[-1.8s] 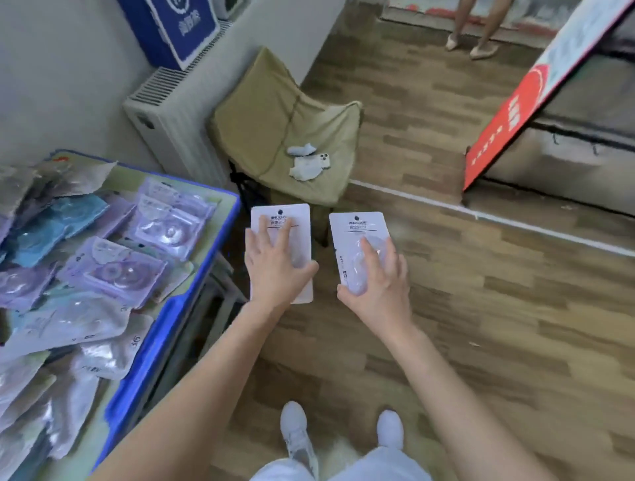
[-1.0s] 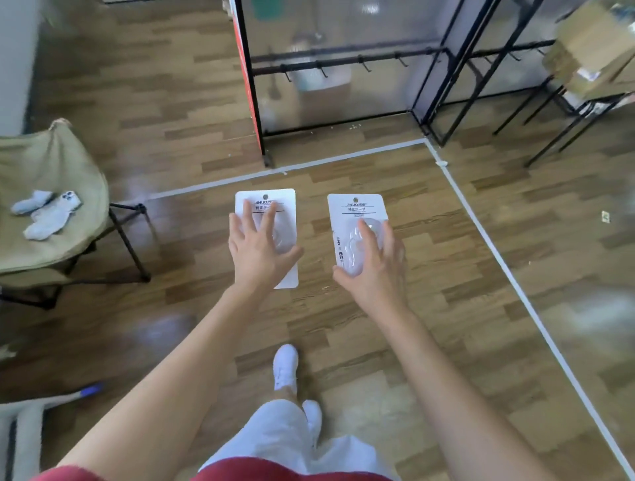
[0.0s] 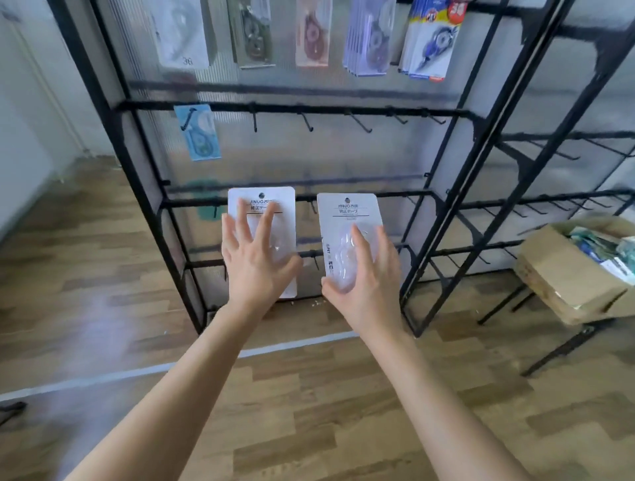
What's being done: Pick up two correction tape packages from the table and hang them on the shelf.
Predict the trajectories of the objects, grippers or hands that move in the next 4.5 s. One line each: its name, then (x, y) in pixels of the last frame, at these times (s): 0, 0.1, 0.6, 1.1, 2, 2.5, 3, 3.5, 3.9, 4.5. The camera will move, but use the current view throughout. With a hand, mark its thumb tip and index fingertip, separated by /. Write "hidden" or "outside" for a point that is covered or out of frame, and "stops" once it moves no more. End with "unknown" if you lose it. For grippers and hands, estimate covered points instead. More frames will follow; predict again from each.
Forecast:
white correction tape package: (263, 242) (272, 212) (231, 98) (164, 11) (174, 11) (166, 5) (166, 5) hidden hidden hidden
white correction tape package: (352, 244) (358, 212) (323, 107) (263, 48) (254, 32) (206, 13) (172, 9) (172, 9) (172, 9) hidden
left hand: (294, 252)/(272, 201) (303, 221)/(279, 170) (260, 113)/(232, 55) (202, 39)/outside (202, 36)/outside (148, 31)/outside (131, 30)/outside (144, 43)/(114, 3) (191, 110)/(168, 80) (236, 305)/(200, 279)
right hand: (323, 276)/(353, 226) (329, 245)/(358, 195) (298, 140)/(326, 96) (241, 84)/(266, 37) (234, 67)/(255, 21) (188, 47)/(208, 1) (163, 59)/outside (162, 57)/outside (218, 124)/(229, 81) (270, 293)/(265, 253)

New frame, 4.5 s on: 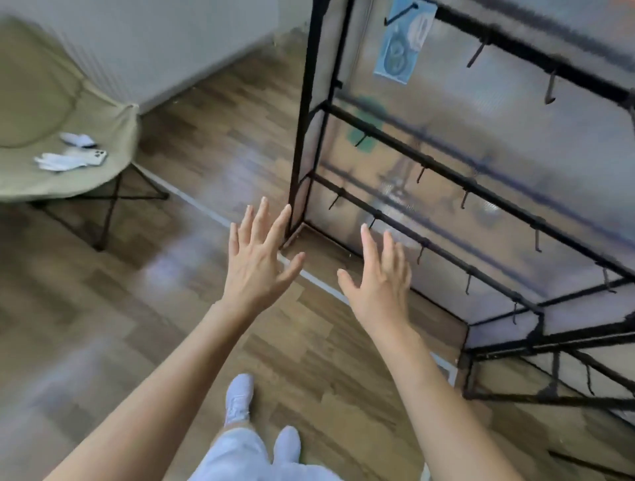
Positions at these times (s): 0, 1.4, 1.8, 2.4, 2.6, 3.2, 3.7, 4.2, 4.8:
left hand: (302, 252)/(288, 203) outside outside outside outside outside outside outside outside
right hand: (340, 265)/(366, 221) outside outside outside outside outside outside outside outside

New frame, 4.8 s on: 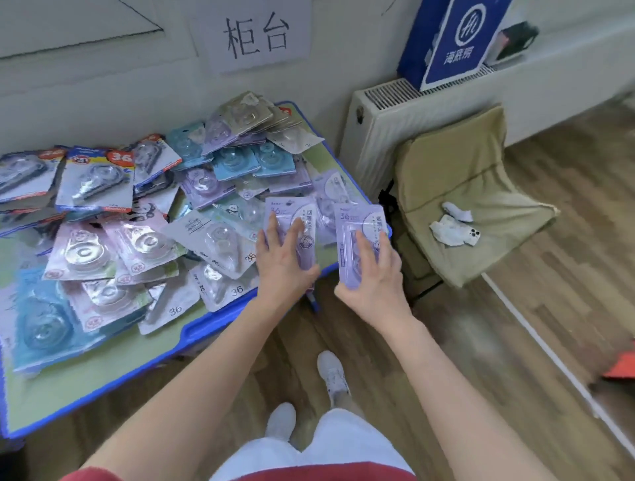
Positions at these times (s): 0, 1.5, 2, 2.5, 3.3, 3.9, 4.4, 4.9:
purple correction tape package: (292, 233) outside outside hidden hidden hidden hidden hidden
purple correction tape package: (362, 245) outside hidden hidden hidden hidden hidden hidden
left hand: (317, 262)/(299, 218) outside outside unknown
right hand: (338, 282)/(358, 228) outside unknown

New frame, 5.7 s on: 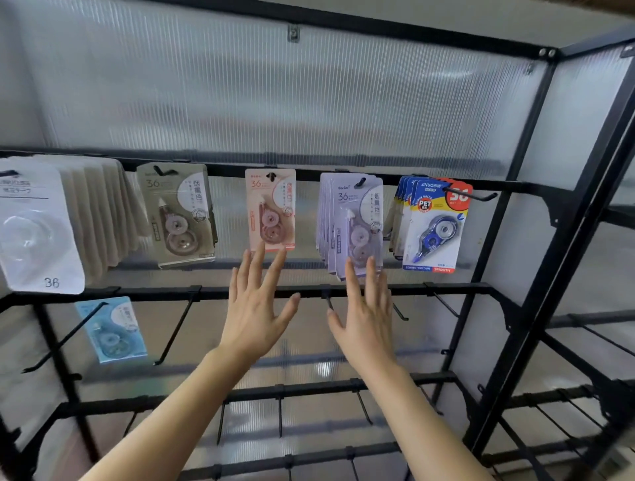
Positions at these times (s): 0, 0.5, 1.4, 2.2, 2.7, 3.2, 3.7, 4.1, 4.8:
left hand: (299, 291)/(280, 244) (263, 422)/(242, 368) unknown
right hand: (326, 305)/(354, 257) (284, 450)/(304, 379) unknown

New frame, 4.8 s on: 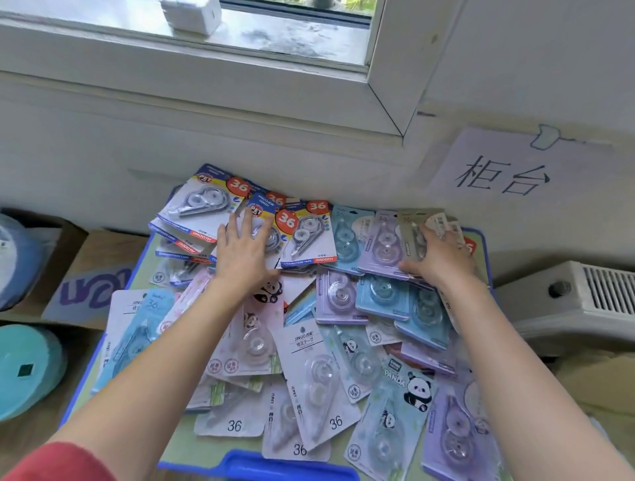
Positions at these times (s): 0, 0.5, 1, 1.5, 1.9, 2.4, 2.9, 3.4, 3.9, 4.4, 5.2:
blue, yellow and red correction tape package: (260, 231) (251, 248) (257, 276) (327, 472) outside hidden hidden hidden hidden hidden hidden
olive-gray correction tape package: (425, 239) (434, 237) (418, 291) outside outside hidden hidden hidden hidden hidden hidden
left hand: (282, 267)/(268, 210) (281, 279)/(260, 222) (283, 307)/(263, 247) outside/(347, 436) outside unknown
right hand: (398, 263)/(422, 221) (410, 259)/(438, 223) (386, 323)/(426, 279) outside outside unknown

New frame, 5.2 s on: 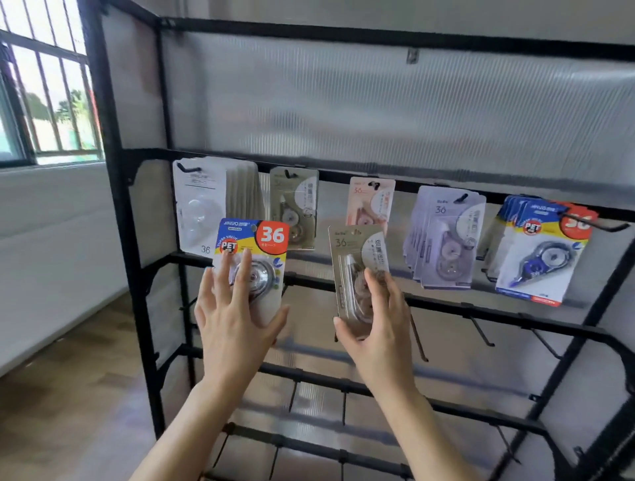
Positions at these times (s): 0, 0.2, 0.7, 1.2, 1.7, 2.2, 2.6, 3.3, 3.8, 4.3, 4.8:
blue, yellow and red correction tape package: (249, 276) (213, 255) (180, 235) (208, 239) (401, 266) outside outside (612, 272) (579, 261) (574, 266) hidden
olive-gray correction tape package: (360, 279) (322, 247) (291, 213) (290, 213) (290, 213) (290, 213) (290, 213) (290, 213) (290, 213) (290, 213) hidden
left hand: (283, 308)/(244, 249) (253, 290)/(215, 231) (225, 270)/(189, 217) (250, 274)/(215, 218) (422, 307)/(397, 243) outside/(611, 253) outside/(612, 247) (605, 306)/(580, 243) (557, 302)/(550, 246) (451, 424)/(435, 367) outside
right hand: (337, 320)/(366, 275) (298, 283)/(327, 243) (267, 250)/(292, 213) (280, 256)/(299, 217) (464, 322)/(491, 284) (617, 372)/outside outside outside outside (490, 480)/(488, 413) outside

